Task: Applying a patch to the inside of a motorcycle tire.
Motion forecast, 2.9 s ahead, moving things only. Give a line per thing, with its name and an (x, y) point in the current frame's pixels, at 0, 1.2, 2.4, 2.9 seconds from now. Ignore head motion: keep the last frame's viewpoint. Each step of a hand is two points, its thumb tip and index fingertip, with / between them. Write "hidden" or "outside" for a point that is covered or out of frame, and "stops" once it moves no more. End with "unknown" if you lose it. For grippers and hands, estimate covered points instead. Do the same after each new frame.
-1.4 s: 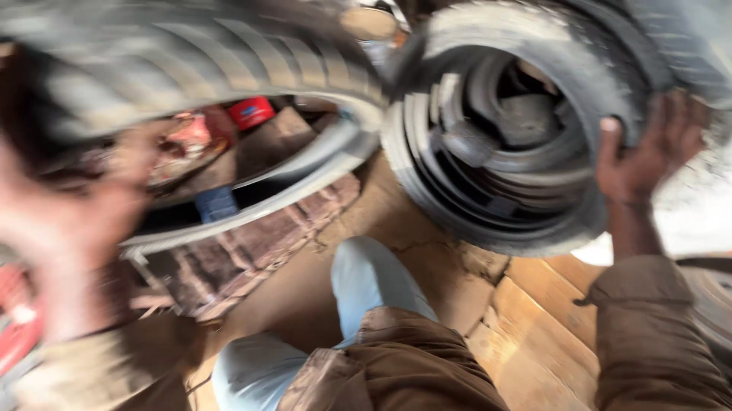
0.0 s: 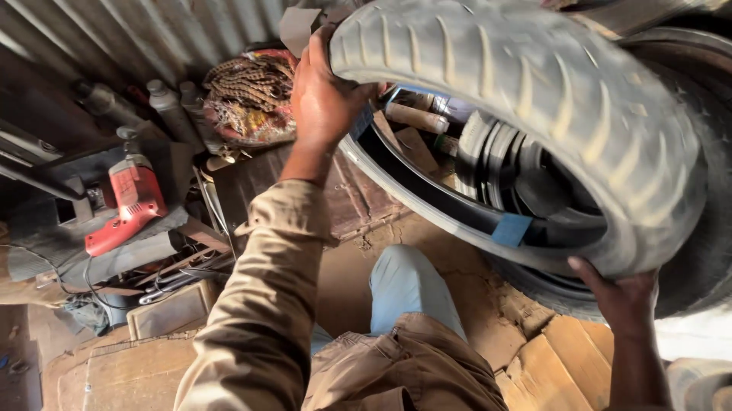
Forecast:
grey treaded motorcycle tire with blue patches: (515, 143) (568, 206) (563, 185) (563, 199)
left hand: (382, 86)/(332, 25) (476, 143)/(474, 89) (288, 261)/(268, 243) (301, 267)/(275, 220)
right hand: (575, 259)/(631, 226) (571, 325)/(655, 339) (595, 285)/(671, 294) (590, 299)/(667, 307)

